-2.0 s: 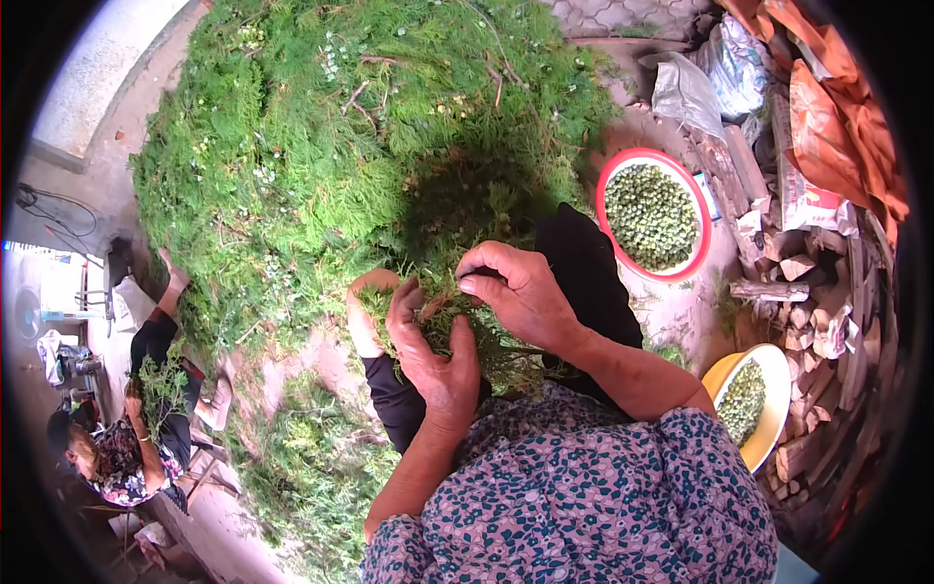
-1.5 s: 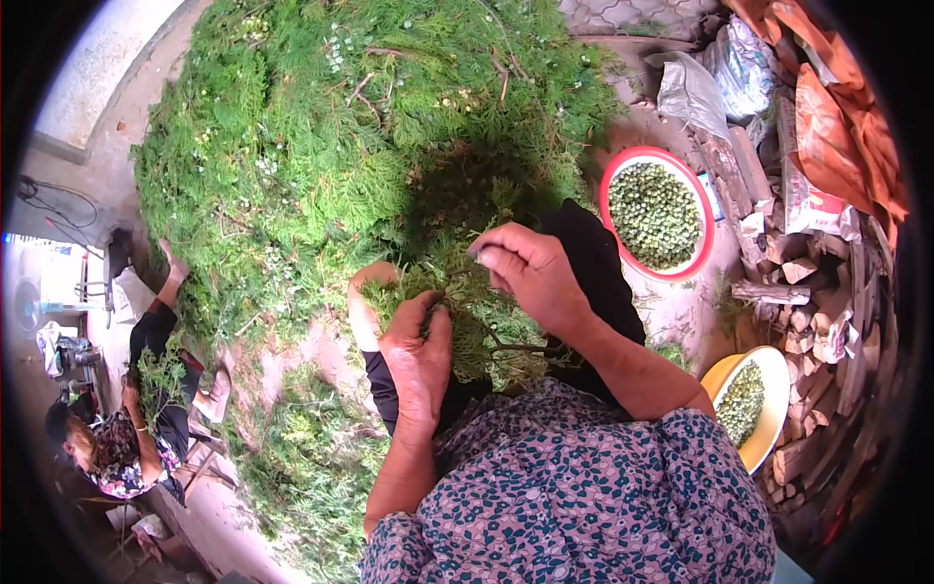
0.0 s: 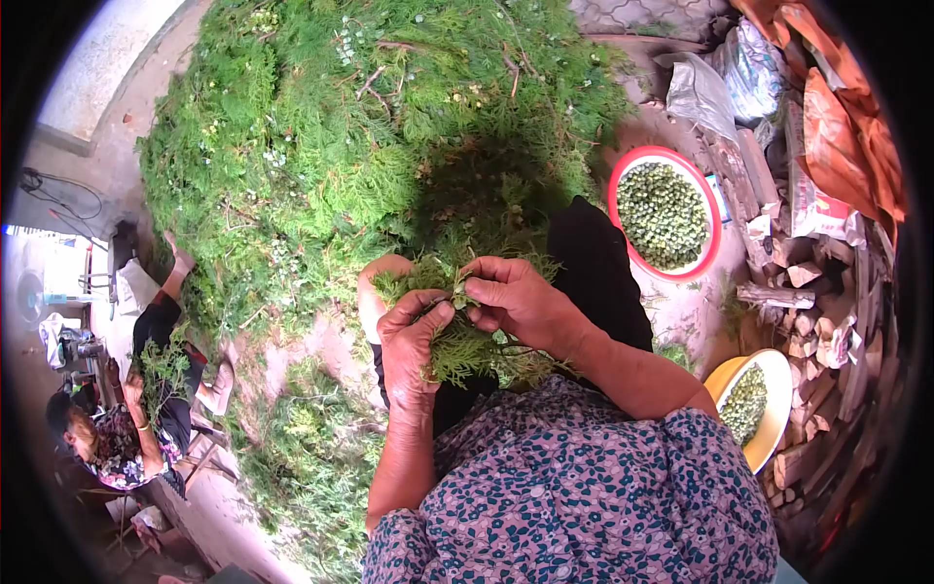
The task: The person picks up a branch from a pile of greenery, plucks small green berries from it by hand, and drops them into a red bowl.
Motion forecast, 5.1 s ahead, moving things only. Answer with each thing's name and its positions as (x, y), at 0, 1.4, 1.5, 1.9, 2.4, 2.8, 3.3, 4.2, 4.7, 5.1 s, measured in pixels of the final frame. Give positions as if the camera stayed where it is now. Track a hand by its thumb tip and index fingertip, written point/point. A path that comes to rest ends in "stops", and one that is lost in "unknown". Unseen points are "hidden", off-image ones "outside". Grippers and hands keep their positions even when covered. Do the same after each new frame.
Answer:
green cypress branch with berries: (467, 321) (500, 298) (500, 298) (507, 278) (475, 308) (436, 161) (422, 105) (405, 139) (396, 122) (398, 110)
left hand: (446, 304)/(447, 295) (420, 293)/(430, 282) (422, 290)/(432, 280) (413, 266)/(413, 262) (404, 336)/(427, 322) (403, 226)/(390, 204) (384, 99)/(382, 88) (384, 110)/(374, 104) (377, 89)/(370, 91) (376, 85)/(368, 86)
right hand: (466, 285)/(461, 287) (686, 192)/(700, 188) (709, 193)/(711, 190) (595, 238)/(589, 210) (472, 268)/(446, 253) (434, 158)/(422, 125) (419, 124)/(413, 97) (398, 168)/(389, 155) (407, 69)/(407, 60) (414, 92)/(414, 82)

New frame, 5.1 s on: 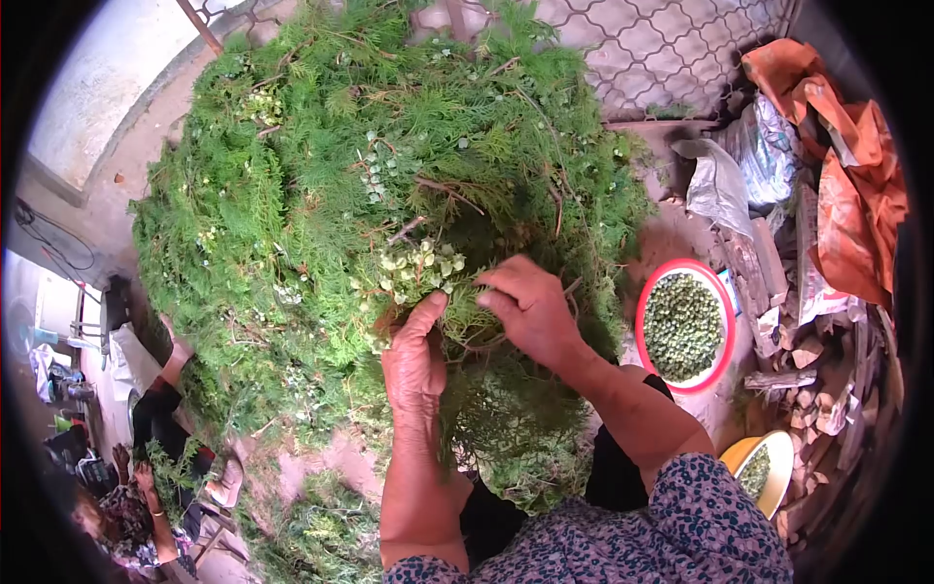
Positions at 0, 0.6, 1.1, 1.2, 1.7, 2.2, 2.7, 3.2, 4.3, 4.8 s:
green cypress branch with berries: (470, 328) (493, 324) (501, 324) (501, 323) (506, 325) (510, 326) (512, 331) (513, 325) (515, 328) (501, 325)
handful of small green berries: hidden hidden hidden hidden hidden (553, 270) hidden hidden (575, 266) hidden
left hand: (442, 295)/(423, 278) (471, 291)/(454, 276) (479, 287)/(457, 272) (479, 286)/(462, 274) (492, 286)/(475, 277) (490, 288)/(474, 285) (501, 295)/(480, 287) (490, 289)/(481, 284) (454, 276)/(449, 293) (432, 273)/(428, 281)
right hand: (484, 298)/(484, 283) (492, 276)/(489, 278) (495, 278)/(493, 252) (496, 280)/(494, 255) (507, 277)/(506, 263) (545, 236)/(543, 225) (514, 272)/(508, 269) (521, 258)/(509, 269) (557, 223)/(545, 232) (537, 283)/(530, 286)

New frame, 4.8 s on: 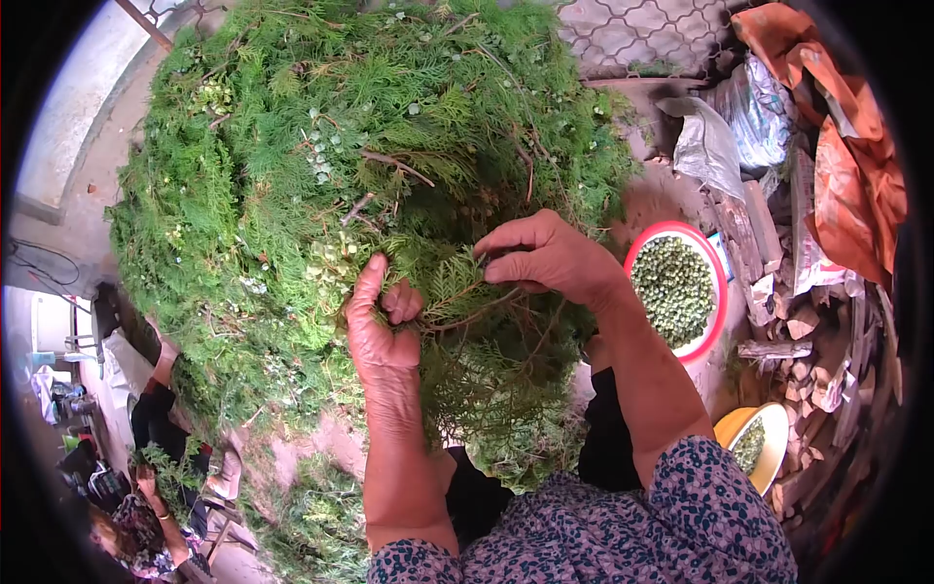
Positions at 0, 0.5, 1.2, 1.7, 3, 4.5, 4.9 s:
green cypress branch with berries: (455, 311) (462, 309) (474, 318) (480, 321) (479, 319) (492, 322) (494, 321)
left hand: (373, 259)/(373, 267) (401, 254)/(394, 255) (456, 266)/(438, 255) (459, 277)/(429, 266) (446, 272)/(412, 265) (460, 277)/(442, 265) (464, 274)/(451, 264)
right hand: (488, 265)/(483, 267) (484, 258)/(480, 249) (479, 246)/(475, 240) (502, 213)/(493, 215) (504, 217)/(492, 217) (509, 208)/(491, 211) (487, 236)/(480, 242)

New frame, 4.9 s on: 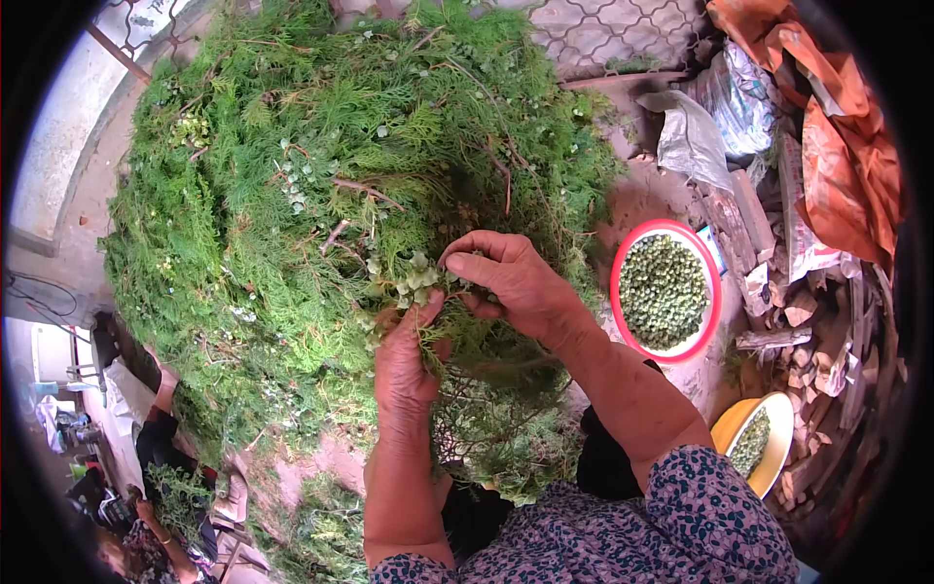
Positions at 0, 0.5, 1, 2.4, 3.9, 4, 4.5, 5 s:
green cypress branch with berries: (470, 343) (473, 345) (477, 344) (505, 357) (501, 367) stops
handful of small green berries: (485, 293) (485, 269) (492, 284) hidden hidden hidden hidden hidden
left hand: (435, 298)/(424, 288) (432, 301)/(422, 291) (447, 290)/(432, 276) (454, 305)/(425, 300) (473, 315)/(471, 300) (469, 313)/(462, 301) (457, 309)/(446, 298) (481, 320)/(471, 304)
right hand: (453, 260)/(448, 266) (476, 236)/(460, 240) (464, 251)/(458, 254) (708, 263)/(715, 259) (504, 275)/(496, 284) (513, 264)/(502, 274) (479, 316)/(479, 289) (502, 297)/(499, 278)

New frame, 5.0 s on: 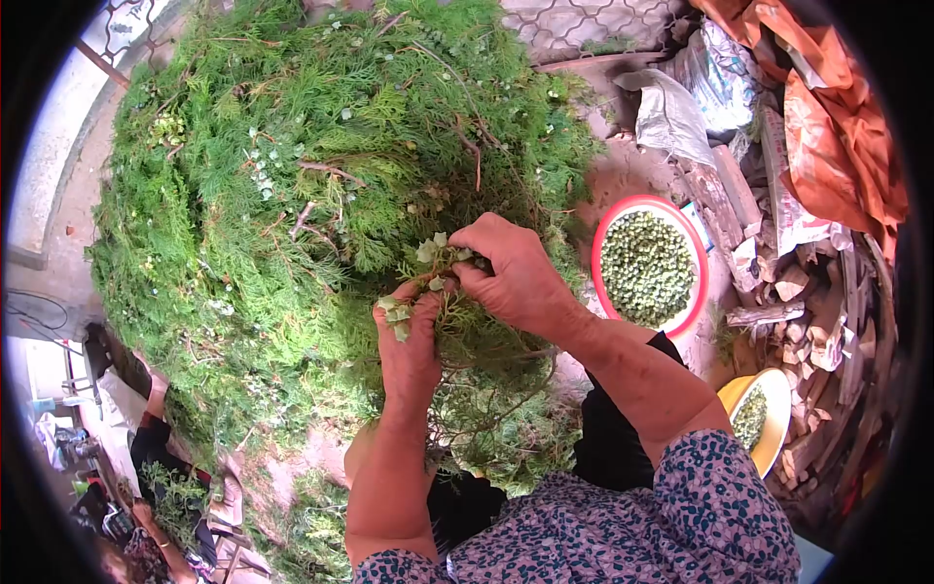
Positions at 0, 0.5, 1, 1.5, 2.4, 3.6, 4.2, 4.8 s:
green cypress branch with berries: (473, 339) (471, 340) (467, 341) (476, 334) (482, 330) (484, 336) (514, 337) (481, 345)
small cluster of green berries: (395, 314) (405, 316) (411, 316) (405, 315) (441, 321) (421, 308) (425, 306) (434, 302)
left hand: (445, 290)/(436, 276) (452, 288)/(444, 279) (441, 292)/(442, 278) (452, 285)/(455, 283) (483, 290)/(479, 282) (475, 293)/(472, 286) (472, 284)/(467, 286) (472, 282)/(474, 283)
right hand: (463, 265)/(459, 245) (468, 252)/(464, 235) (448, 291)/(439, 268) (489, 225)/(479, 219) (469, 252)/(470, 266) (477, 266)/(481, 275) (677, 235)/(673, 229) (664, 192)/(662, 185)

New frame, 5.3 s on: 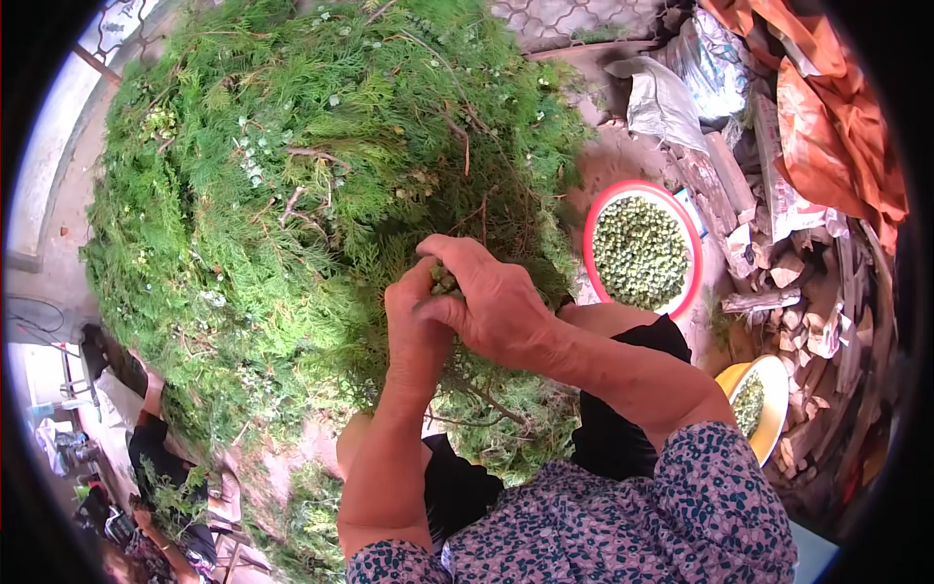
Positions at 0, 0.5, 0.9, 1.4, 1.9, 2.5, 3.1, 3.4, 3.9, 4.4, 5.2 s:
green cypress branch with berries: (455, 358) (460, 363) (468, 357) (463, 348) (464, 329) (461, 336) (448, 291) (432, 309) (454, 318) (482, 325) (512, 322)
left hand: (459, 284)/(448, 275) (456, 283)/(456, 284) (453, 274)/(448, 281) (443, 278)/(431, 280) (423, 248)/(430, 260) (386, 251)/(397, 268) (405, 273)/(405, 271) (422, 278)/(409, 261) (427, 285)/(420, 267) (481, 302)/(484, 287) (496, 285)/(491, 267)
right hand: (424, 301)/(436, 256) (439, 287)/(450, 277) (461, 243)/(466, 269) (441, 297)/(436, 274) (537, 202)/(528, 193) (679, 211)/(679, 212) (477, 281)/(467, 275) (454, 309)/(444, 289) (462, 261)/(455, 248) (510, 293)/(510, 279) (544, 261)/(534, 247)

